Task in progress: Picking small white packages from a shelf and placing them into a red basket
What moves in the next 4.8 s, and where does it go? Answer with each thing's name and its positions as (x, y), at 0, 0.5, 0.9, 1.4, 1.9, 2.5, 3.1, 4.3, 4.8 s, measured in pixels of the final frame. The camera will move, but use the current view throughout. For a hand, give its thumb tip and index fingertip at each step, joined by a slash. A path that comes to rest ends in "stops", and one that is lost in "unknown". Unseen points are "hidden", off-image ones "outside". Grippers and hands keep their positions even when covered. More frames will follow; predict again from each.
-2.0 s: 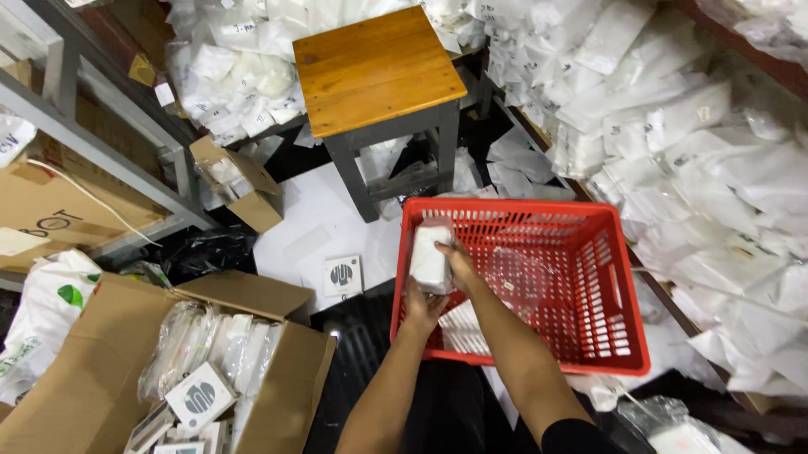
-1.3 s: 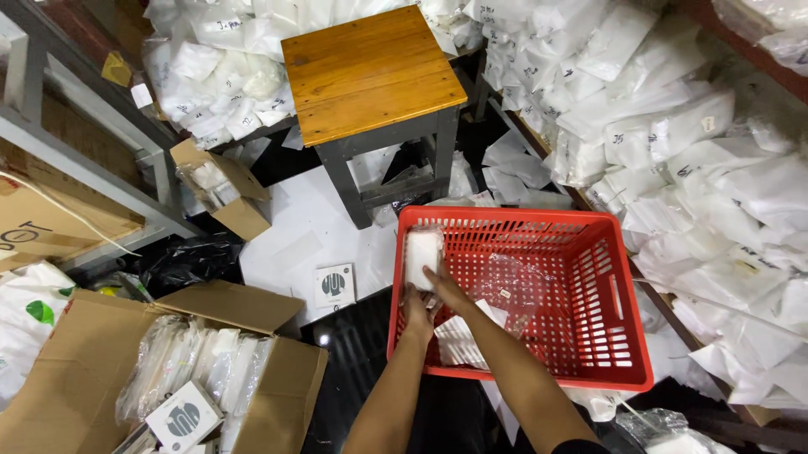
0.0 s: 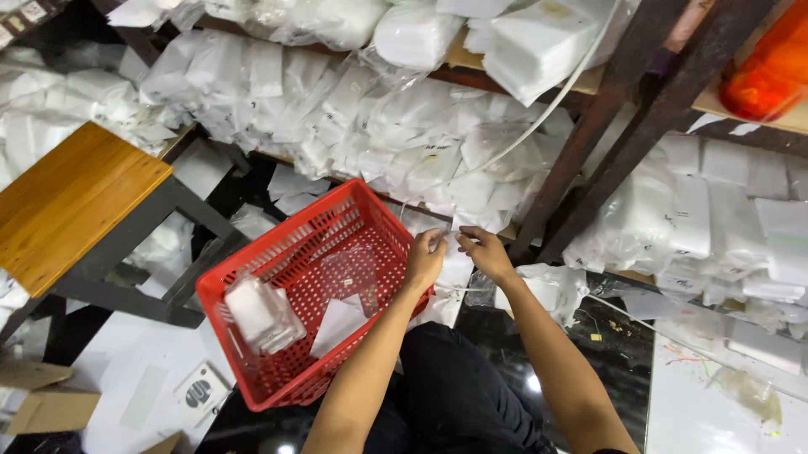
bagged white package with handwritten label and yellow sticker: (428, 170) (428, 170) (428, 170) (437, 179) (439, 220) (395, 292) (316, 330) (325, 332) (330, 333)
left hand: (447, 240)/(441, 231) (484, 212)/(470, 193) (443, 198)/(444, 204) (421, 191)/(398, 174) (434, 205)/(434, 221) (406, 318)/(384, 293) (338, 363)/(292, 330) (334, 375)/(293, 339) (331, 392)/(289, 356)
right hand: (458, 237)/(461, 230) (491, 195)/(506, 192) (451, 194)/(457, 193) (456, 190)/(454, 193) (457, 239)/(465, 247) (388, 306)/(416, 287) (316, 370)/(322, 305) (333, 366)/(334, 333) (337, 368)/(339, 331)

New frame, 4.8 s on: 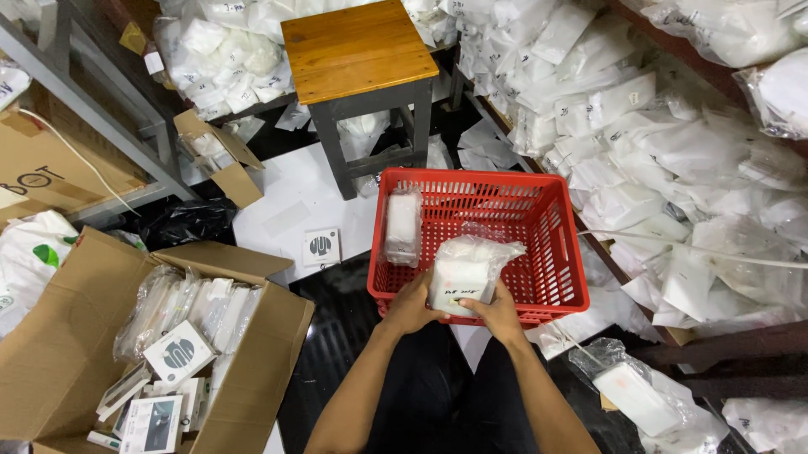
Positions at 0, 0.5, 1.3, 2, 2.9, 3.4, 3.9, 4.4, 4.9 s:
bagged white package with handwritten label and yellow sticker: (465, 276) (446, 247) (401, 212) (404, 208) (391, 210) stops
left hand: (448, 320)/(432, 267) (445, 288)/(414, 247) (402, 234)/(405, 241) (409, 240)/(405, 230) (434, 254)/(424, 241) (586, 303)/(585, 289) (695, 312)/(656, 290) (709, 291)/(682, 269) (690, 286)/(676, 262)
right hand: (457, 306)/(474, 281) (443, 252)/(461, 239) (396, 193)/(411, 210) (410, 239)/(414, 221) (463, 257)/(465, 247) (604, 299)/(607, 289) (719, 333)/(712, 339) (737, 314)/(720, 315) (736, 301)/(738, 311)

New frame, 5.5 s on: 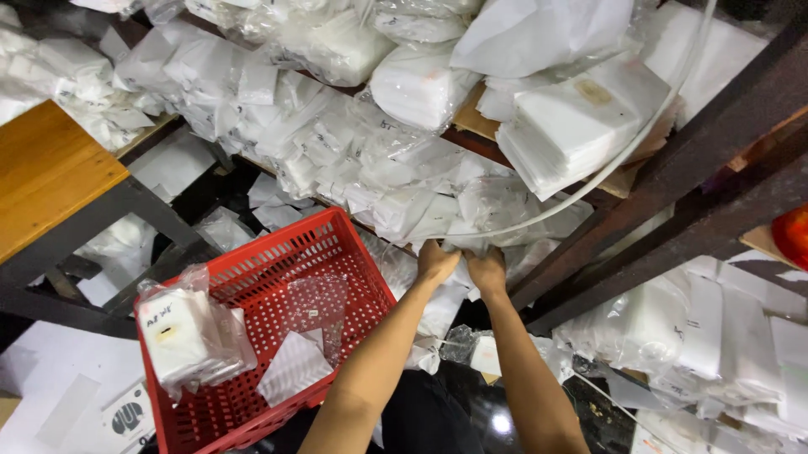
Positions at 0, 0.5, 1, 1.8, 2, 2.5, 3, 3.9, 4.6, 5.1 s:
small stack of white sleeves: (465, 238) (452, 273) (383, 315) (278, 368) (273, 338) (297, 348) (314, 353) (318, 349) (308, 355) (308, 355)
left hand: (459, 251)/(448, 243) (453, 275)/(440, 277) (378, 372)/(357, 339) (257, 430)/(244, 412) (259, 399)/(241, 379) (282, 401)/(270, 388) (287, 399)/(275, 395) (295, 372)/(294, 364) (446, 275)/(439, 266) (452, 260)/(446, 266)
right hand: (463, 247)/(486, 247) (451, 279)/(474, 277) (372, 377)/(385, 347) (257, 431)/(261, 405) (257, 390)/(264, 369) (283, 391)/(285, 370) (306, 387)/(320, 371) (289, 370)/(297, 360) (458, 278)/(465, 275) (470, 268)/(466, 276)

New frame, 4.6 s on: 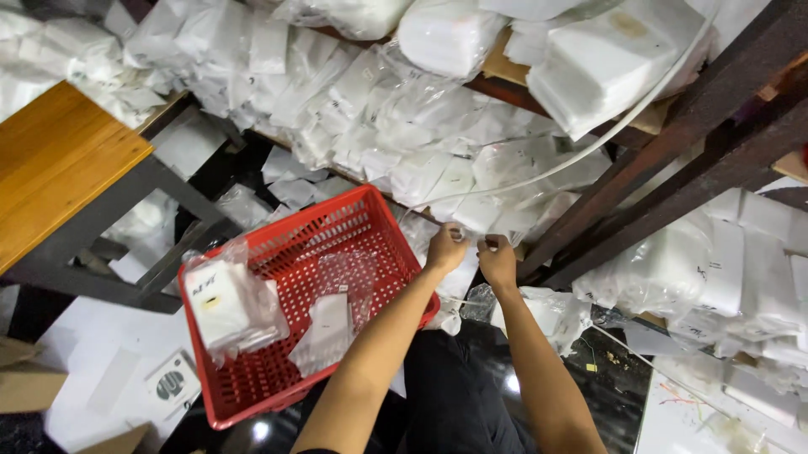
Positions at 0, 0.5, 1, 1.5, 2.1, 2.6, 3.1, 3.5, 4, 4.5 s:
thin stack of white sleeves: (477, 216) (482, 224) (453, 247) (348, 278) (296, 305) (292, 307) (280, 312) (319, 306) (329, 296) (361, 307)
left hand: (468, 238)/(460, 230) (472, 225)/(465, 231) (442, 277)/(434, 280) (349, 307)/(348, 305) (300, 330)/(307, 332) (306, 331)/(297, 341) (309, 335)/(298, 341) (332, 325)/(338, 325) (324, 316)/(311, 306) (327, 351)/(323, 346)
right hand: (481, 241)/(488, 237) (494, 230)/(488, 239) (457, 265)/(457, 265) (364, 298)/(365, 294) (339, 310)/(335, 299) (341, 300)/(343, 294) (323, 310)/(327, 300) (345, 319)/(354, 304) (363, 294)/(366, 281) (384, 326)/(393, 316)

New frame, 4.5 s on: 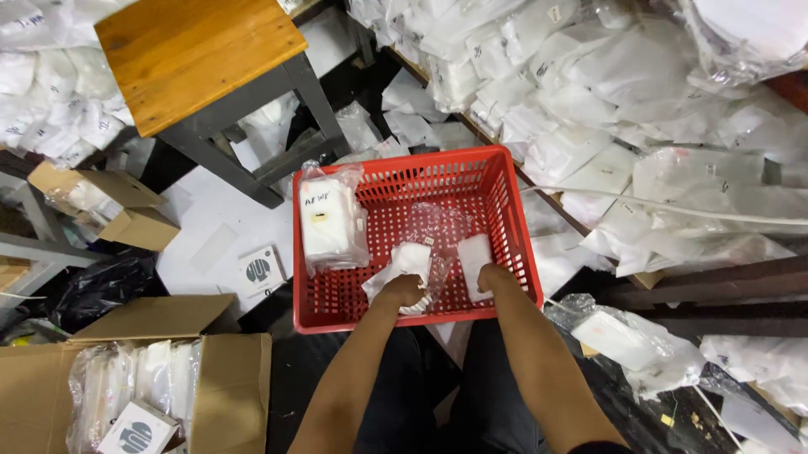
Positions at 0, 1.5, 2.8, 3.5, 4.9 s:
thin stack of white sleeves: (476, 264) (492, 256) stops
thick stack of white sleeves: hidden (614, 171) (621, 169) (616, 172) (560, 282)
left hand: (426, 291)/(420, 285) (529, 256)/(531, 247) (613, 198)/(606, 173) (600, 187)/(585, 184) (547, 323)/(533, 308)
right hand: (482, 287)/(490, 281) (600, 187)/(619, 196) (606, 180)/(668, 185) (607, 177)/(635, 191) (573, 328)/(586, 312)

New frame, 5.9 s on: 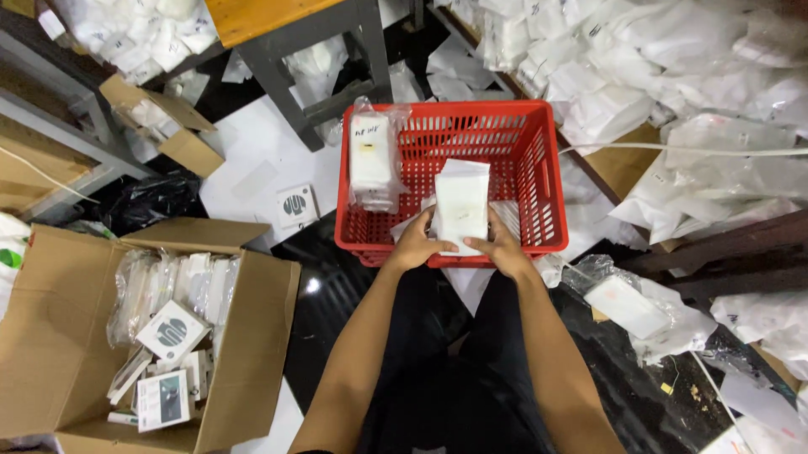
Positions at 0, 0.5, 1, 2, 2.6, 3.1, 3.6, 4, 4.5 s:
thick stack of white sleeves: (462, 207) (458, 193) (437, 158) (417, 165) (420, 163) (421, 162) (413, 169) (411, 187) (411, 187)
left hand: (458, 249)/(443, 204) (464, 227)/(443, 197) (418, 163)/(421, 176) (439, 193)/(441, 204) (436, 210)/(432, 220) (437, 204)/(427, 213) (428, 197)/(418, 210) (470, 187)/(466, 196) (613, 217)/(606, 208)
right hand: (468, 242)/(480, 201) (452, 198)/(474, 190) (428, 136)/(448, 163) (416, 151)/(429, 164) (410, 178)/(425, 163) (412, 171)/(427, 163) (410, 181)/(417, 177) (463, 175)/(461, 171) (629, 212)/(627, 206)

